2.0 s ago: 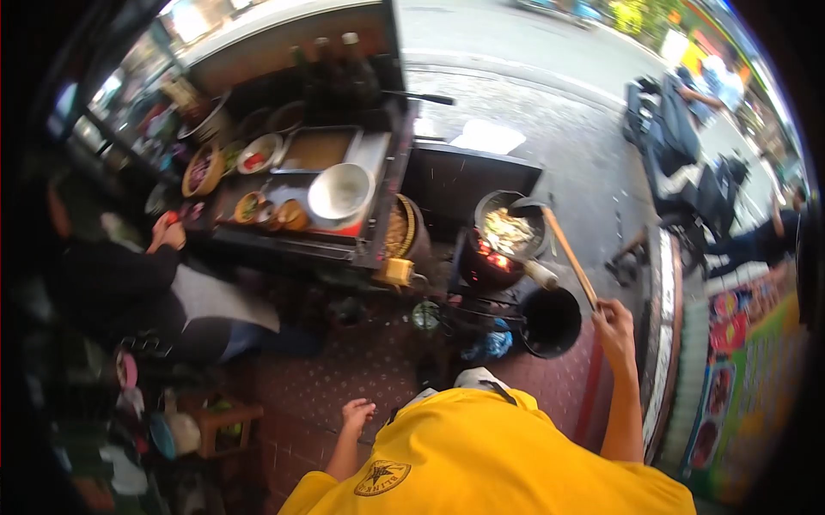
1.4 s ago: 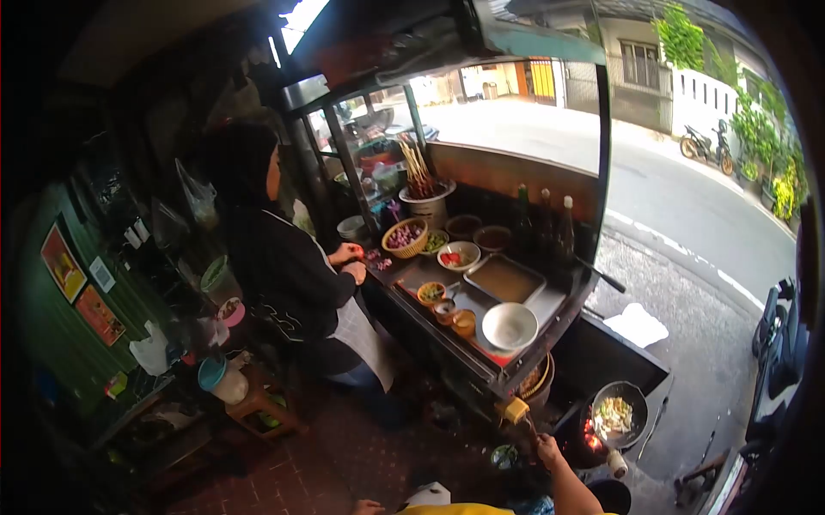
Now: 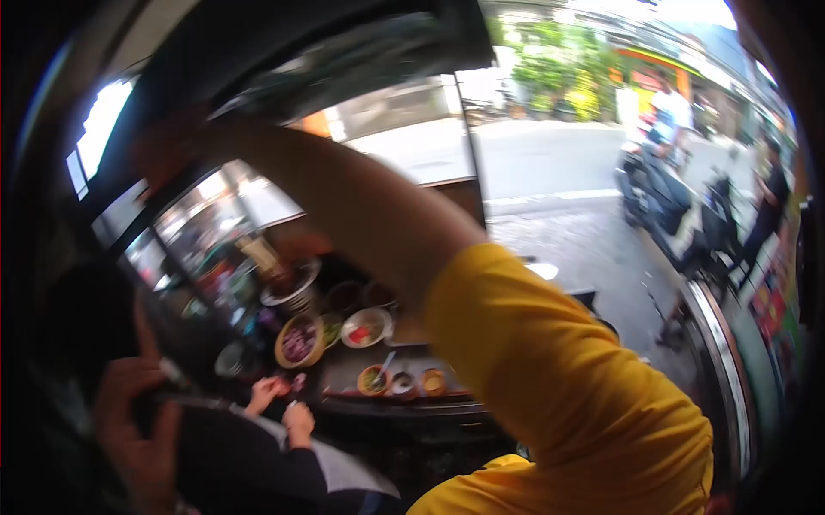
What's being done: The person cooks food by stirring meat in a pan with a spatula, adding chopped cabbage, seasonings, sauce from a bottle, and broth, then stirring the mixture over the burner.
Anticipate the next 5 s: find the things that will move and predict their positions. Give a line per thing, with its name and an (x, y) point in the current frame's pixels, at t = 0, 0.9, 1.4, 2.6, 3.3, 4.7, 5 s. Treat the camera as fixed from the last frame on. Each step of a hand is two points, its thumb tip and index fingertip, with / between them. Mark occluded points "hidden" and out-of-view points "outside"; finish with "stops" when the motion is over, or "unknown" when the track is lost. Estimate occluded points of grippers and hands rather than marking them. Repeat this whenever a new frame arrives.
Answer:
clear plastic bag: hidden hidden (210, 124) (303, 441) (448, 469) (593, 454) (604, 439)
left hand: (171, 408)/(154, 381) (227, 126)/(217, 116) (193, 121)/(199, 109) (277, 462)/(264, 460) (461, 481)/(458, 481) (577, 452)/(587, 442) (600, 434)/(608, 426)
right hand: (225, 141)/(225, 134) (217, 116)/(217, 110) (217, 101)/(212, 86) (171, 185)/(158, 143) (452, 502)/(459, 491) (591, 425)/(587, 433) (594, 451)/(588, 442)

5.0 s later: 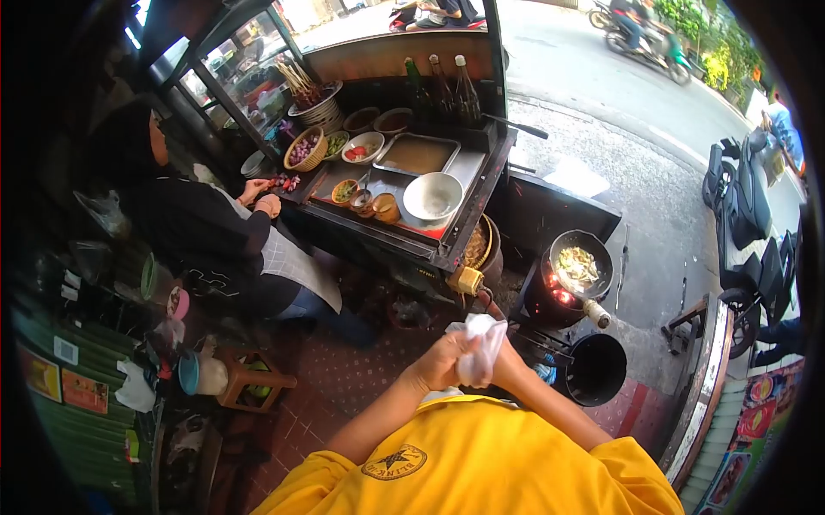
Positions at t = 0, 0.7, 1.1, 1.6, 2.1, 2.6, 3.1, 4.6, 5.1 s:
long wooden-handled spatula: (487, 303) hidden hidden hidden hidden hidden hidden (594, 252) (614, 287)
clear plastic bag: (478, 348) (446, 302) (450, 238) (435, 194) (439, 195) (438, 199) (430, 192) stops
left hand: (471, 334)/(490, 335) (432, 296)/(441, 273) (399, 245)/(405, 224) (408, 189)/(405, 178) (412, 189)/(410, 183) (413, 187)/(410, 181) (417, 178)/(404, 172) (416, 422)/(414, 420) (427, 385)/(427, 385)
right hand: (465, 354)/(463, 337) (445, 317)/(443, 303) (431, 242)/(425, 219) (428, 211)/(428, 201) (427, 204)/(428, 185) (429, 210)/(425, 189) (430, 180)/(430, 167) (635, 303)/(630, 290) (625, 344)/(631, 329)

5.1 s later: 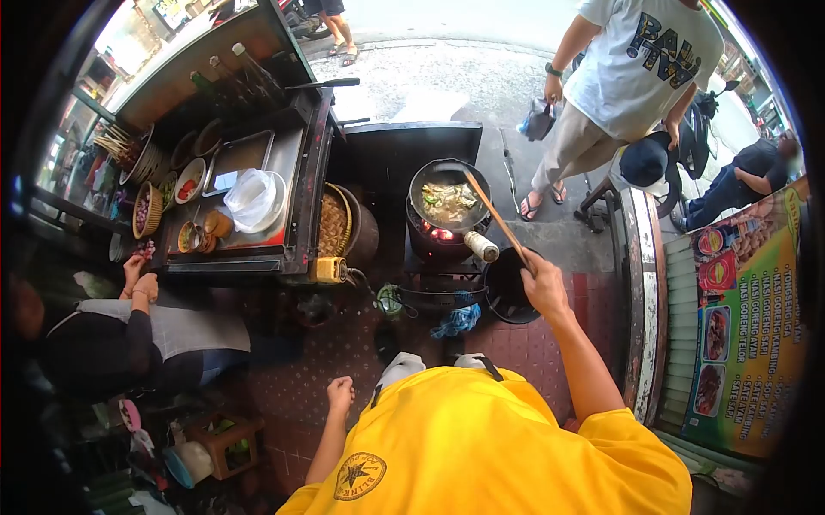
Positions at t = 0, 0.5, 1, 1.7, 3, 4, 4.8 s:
long wooden-handled spatula: (490, 209) (490, 220) (491, 221) (492, 222) (474, 213) (484, 216) (479, 217)

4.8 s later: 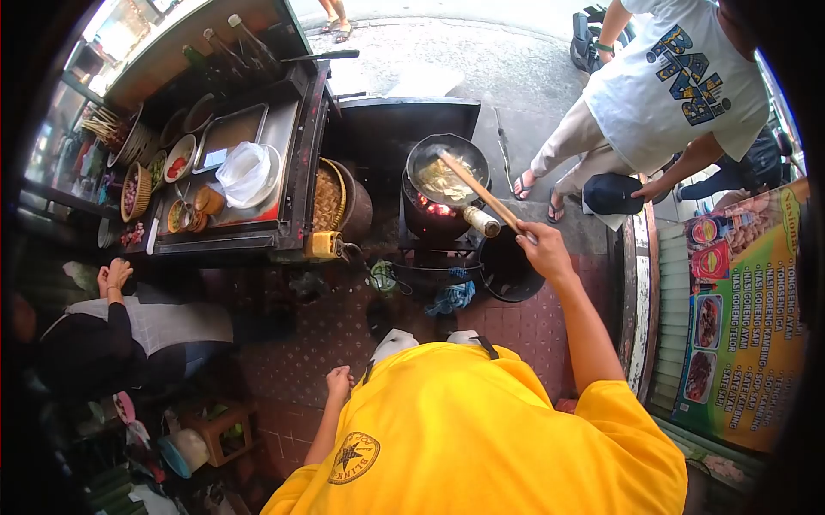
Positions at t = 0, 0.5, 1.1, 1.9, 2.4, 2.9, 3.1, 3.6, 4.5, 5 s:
long wooden-handled spatula: (482, 192) (479, 194) (478, 188) (469, 196) (488, 183) (503, 204) (483, 196) (481, 189) (478, 188) (472, 181)
left hand: (347, 366)/(349, 367) (343, 367)/(345, 367) (322, 350)/(325, 351) (303, 344)/(307, 344) (322, 356)/(324, 357) (360, 371)/(361, 372) (364, 371)/(364, 372) (346, 365)/(346, 365) (330, 351)/(332, 353) (330, 345)/(333, 346)
right hand: (525, 237)/(527, 221) (520, 241)/(521, 231) (524, 237)/(529, 222) (524, 239)/(526, 230) (527, 230)/(530, 219) (544, 256)/(546, 242) (524, 243)/(525, 228) (521, 245)/(526, 232) (517, 240)/(523, 229) (511, 232)/(516, 218)

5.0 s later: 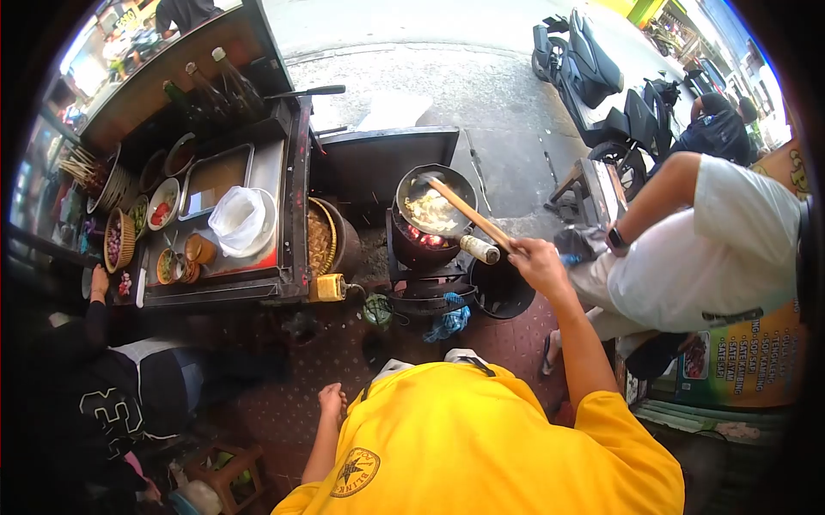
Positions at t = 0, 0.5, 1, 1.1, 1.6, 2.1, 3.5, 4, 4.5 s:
long wooden-handled spatula: (470, 212) (483, 212) (468, 215) (478, 214) (503, 232) (493, 223) (486, 222) (496, 229) (496, 226)
left hand: (339, 385)/(342, 385) (343, 401)/(343, 401) (336, 384)/(339, 384) (334, 382)/(337, 382) (341, 402)/(339, 401) (356, 395)/(357, 395) (352, 404)/(354, 404) (382, 418)/(383, 418) (391, 418)/(391, 417)
right hand: (512, 257)/(514, 243) (525, 254)/(527, 241) (517, 254)/(517, 240) (523, 252)/(520, 238) (535, 279)/(536, 267) (535, 269)/(536, 254) (535, 256)/(531, 242) (535, 267)/(535, 253) (537, 265)/(535, 249)

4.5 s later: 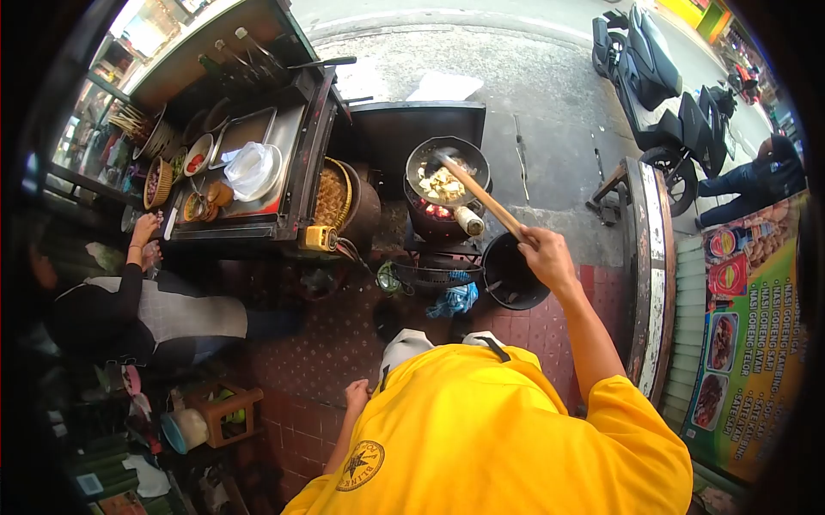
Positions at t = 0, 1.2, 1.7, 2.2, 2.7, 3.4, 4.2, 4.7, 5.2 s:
long wooden-handled spatula: (483, 197) (492, 194) (496, 203) (485, 204) (506, 194) (510, 202) (341, 215) (343, 230) (343, 230)
left hand: (366, 380)/(367, 380) (357, 376)/(360, 377) (362, 379)/(364, 379) (363, 375)/(365, 375) (363, 380)/(364, 381) (363, 369)/(365, 371) (314, 382)/(317, 383) (308, 369)/(311, 370) (313, 387)/(317, 387)
right hand: (523, 246)/(526, 229) (532, 240)/(534, 224) (534, 257)/(538, 243) (524, 261)/(528, 246) (540, 261)/(546, 243) (534, 272)/(540, 257) (366, 241)/(365, 241) (417, 306)/(421, 303) (445, 323)/(451, 307)

